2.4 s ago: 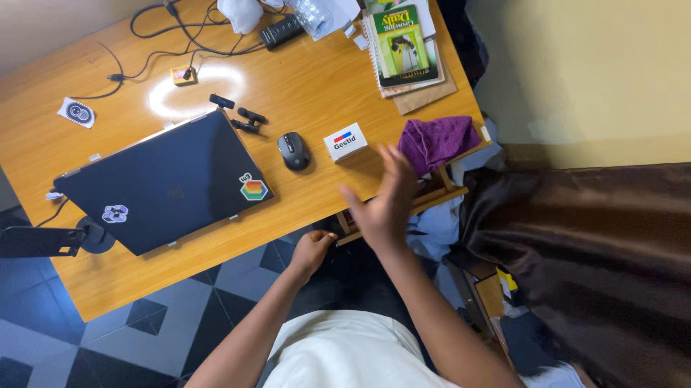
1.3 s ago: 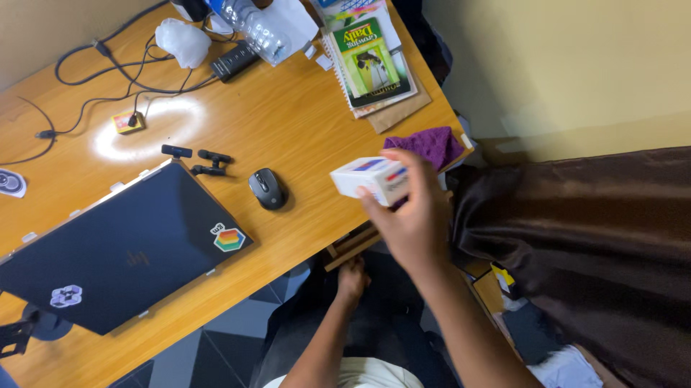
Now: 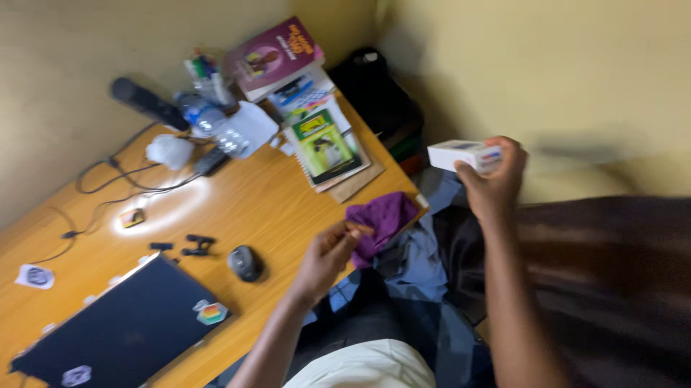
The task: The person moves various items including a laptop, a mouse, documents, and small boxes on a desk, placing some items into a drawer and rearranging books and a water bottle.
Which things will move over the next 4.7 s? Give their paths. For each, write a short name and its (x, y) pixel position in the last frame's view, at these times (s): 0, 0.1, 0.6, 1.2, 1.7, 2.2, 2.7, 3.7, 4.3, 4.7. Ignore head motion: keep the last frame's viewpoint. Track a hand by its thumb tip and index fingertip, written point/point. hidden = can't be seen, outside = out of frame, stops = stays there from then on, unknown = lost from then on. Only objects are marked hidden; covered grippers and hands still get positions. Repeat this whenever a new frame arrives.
white Gestid medicine box: (464, 156) (458, 141) (424, 117) hidden hidden (434, 112) stops
left hand: (359, 235)/(372, 238) (371, 205)/(381, 208) (399, 156)/(407, 159) (400, 150)/(406, 154) (395, 153)/(401, 156) (367, 175)/(373, 170) (282, 238)/(286, 221) (204, 341)/(197, 318) (213, 320)/(219, 313) (235, 301)/(239, 277)
right hand: (459, 163)/(490, 143) (453, 146)/(480, 128) (428, 122)/(431, 105) (422, 104)/(418, 100) (431, 106)/(421, 97) (414, 116)/(415, 107) (304, 241)/(302, 224) (228, 311)/(233, 303) (200, 349)/(204, 333) (227, 318)/(228, 305)

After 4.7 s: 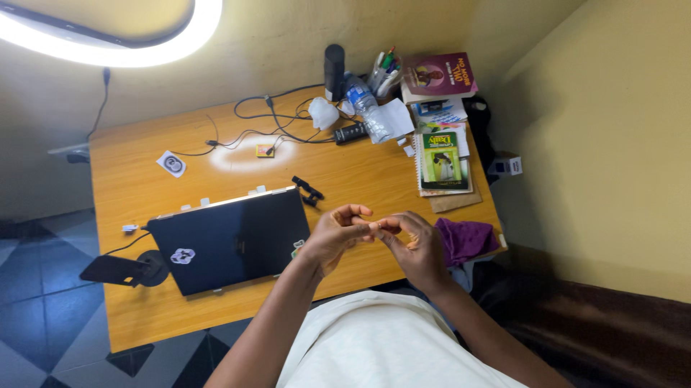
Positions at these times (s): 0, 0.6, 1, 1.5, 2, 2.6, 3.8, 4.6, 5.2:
clear water bottle with blue label: (366, 108) (366, 108) (366, 108) (366, 108) (366, 108) (366, 108) (372, 110) (379, 166) (323, 199)
small white paper scrap: (402, 141) (404, 141) (396, 159) (390, 183) (370, 207) (368, 213) hidden hidden hidden
left hand: (371, 225)/(371, 211) (362, 223)/(372, 211) (362, 200)/(370, 210) (390, 176)/(394, 184) (369, 196)/(372, 205) (367, 196)/(373, 202) (345, 180)/(348, 173) (329, 158)/(342, 160) (311, 175)/(316, 182)
right hand: (377, 232)/(379, 224) (408, 143)/(415, 138) (404, 162)/(409, 159) (412, 186)/(415, 182) (415, 154)/(415, 146) (413, 155)/(415, 149) (377, 139)/(388, 125) (392, 195)/(392, 177) (318, 132)/(319, 118)

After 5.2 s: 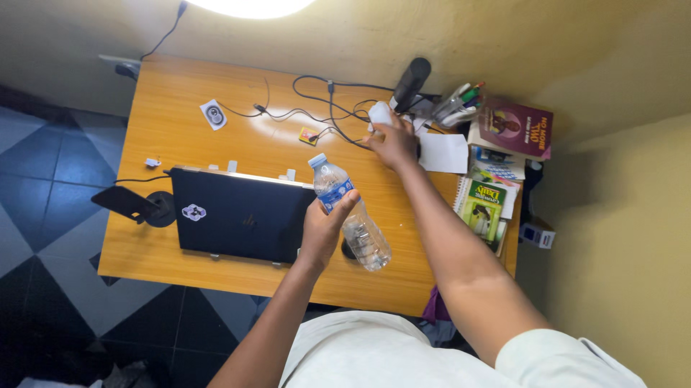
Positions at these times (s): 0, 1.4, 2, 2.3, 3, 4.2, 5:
clear water bottle with blue label: (350, 213) (352, 249) (348, 251) (359, 248) (360, 248) (352, 246) (337, 244)
crumpled white plastic wrap: (380, 114) (368, 245) (371, 235) (382, 234) (385, 236) (378, 240) (366, 238)
folded white paper sheet: (443, 152) (443, 152) (451, 147) (451, 197) (419, 247) (423, 268) (448, 247)
left hand: (353, 194)/(353, 199) (362, 246)/(367, 233) (365, 239)/(363, 232) (376, 236)/(373, 232) (381, 240)/(377, 235) (372, 241)/(370, 234) (357, 239)/(354, 232)
right hand: (366, 141)/(373, 127) (391, 244)/(373, 228) (453, 166)/(465, 156) (463, 213)/(477, 192) (411, 273)/(415, 262) (450, 258)/(469, 259) (459, 215)/(460, 206)

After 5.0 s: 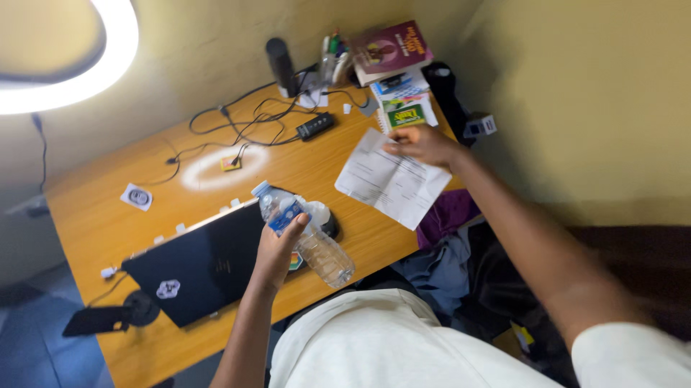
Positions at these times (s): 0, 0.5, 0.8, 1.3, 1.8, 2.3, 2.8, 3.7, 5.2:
clear water bottle with blue label: (304, 235) (304, 240) (310, 232) (343, 204) (373, 203) (393, 196) (388, 196) (388, 193) (397, 190)
crumpled white plastic wrap: (316, 213) (316, 218) (321, 209) (353, 183) (381, 184) (400, 179) (394, 178) (396, 177) hidden
folded white paper sheet: (391, 179) (389, 164) (387, 163) (439, 177) (441, 125) (427, 129) (445, 136) stops
stack of green booklet and spiral notebooks: (407, 119) (407, 119) (407, 119) (407, 119) (407, 119) (424, 118) (438, 114) (480, 61) (480, 61)
left hand: (304, 218)/(305, 215) (301, 222)/(302, 218) (308, 213)/(310, 212) (343, 185)/(342, 190) (379, 185)/(368, 190) (402, 179)/(391, 184) (396, 177)/(384, 185) (398, 175)/(385, 183) (396, 167)/(392, 183)
right hand: (386, 148)/(386, 140) (371, 132)/(370, 133) (406, 167)/(404, 156) (442, 175)/(439, 170) (431, 124)/(421, 112) (382, 134)/(388, 95) (386, 134)/(390, 110) (403, 116)/(408, 103) (420, 41)/(423, 47)

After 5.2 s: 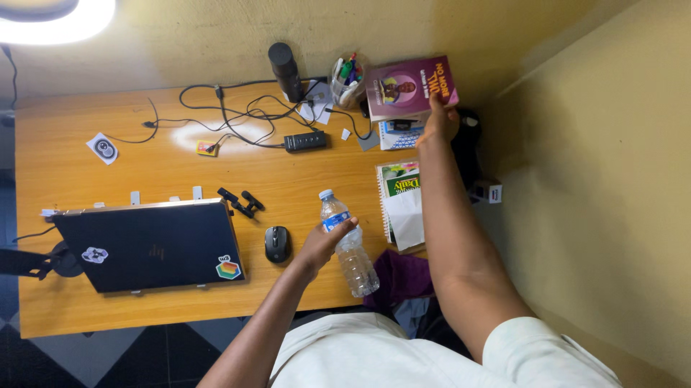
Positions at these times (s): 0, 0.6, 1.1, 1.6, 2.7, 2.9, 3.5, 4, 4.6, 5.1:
clear water bottle with blue label: (349, 244) (321, 248) (321, 252) (324, 256) (385, 231) (385, 231) (369, 232) (321, 258) (343, 259) (350, 262)
purple No More Two book: (410, 87) (454, 160) (405, 201) (416, 202) (408, 204) (409, 202) (412, 209) (357, 239) (348, 235) (387, 213)
stack of green booklet and spiral notebooks: (404, 200) (404, 200) (404, 200) (404, 200) (402, 212) (404, 210) (406, 214) (355, 242) (351, 235) (386, 215)
left hand: (353, 221)/(349, 232) (324, 225)/(323, 233) (326, 232)/(323, 235) (332, 237)/(328, 239) (392, 213)/(388, 219) (394, 213)/(390, 219) (373, 214)/(371, 221) (328, 243)/(325, 238) (351, 242)/(351, 235) (359, 245)/(357, 241)
right hand: (435, 89)/(439, 95) (493, 144)/(479, 138) (412, 183)/(428, 163) (431, 177)/(434, 162) (407, 211)/(430, 208) (410, 205)/(427, 206) (416, 210)/(422, 205) (361, 232)/(371, 224) (357, 232)/(374, 221) (396, 215)/(411, 202)

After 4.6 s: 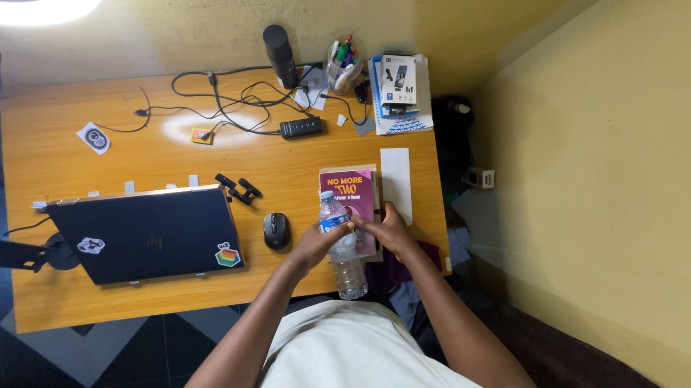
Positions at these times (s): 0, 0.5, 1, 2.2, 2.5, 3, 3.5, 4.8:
clear water bottle with blue label: (342, 245) (350, 247) (352, 239) (351, 234) (349, 231) (356, 226) (375, 207) (381, 203)
purple No More Two book: (349, 210) (388, 184) (414, 167) (428, 150) (428, 150) (428, 150) hidden hidden
stack of green booklet and spiral notebooks: (351, 216) (385, 196) (404, 185) (382, 183) (382, 183) (382, 183) hidden hidden
stack of blue-white notebooks with microphone box: (401, 93) (401, 93) (401, 93) (412, 93) (425, 77) (415, 143) (411, 175) (412, 171)
left hand: (349, 227)/(349, 221) (358, 229)/(355, 227) (362, 220)/(358, 222) (358, 215)/(352, 216) (357, 212)/(351, 214) (366, 208)/(359, 211) (388, 191)/(380, 191) (387, 183)/(380, 193)
right hand: (355, 217)/(372, 207) (394, 199)/(408, 188) (413, 188)/(425, 176) (440, 116)/(440, 110) (444, 114)/(444, 106) (446, 175)/(446, 163) (432, 204)/(441, 196) (421, 200)/(427, 192)

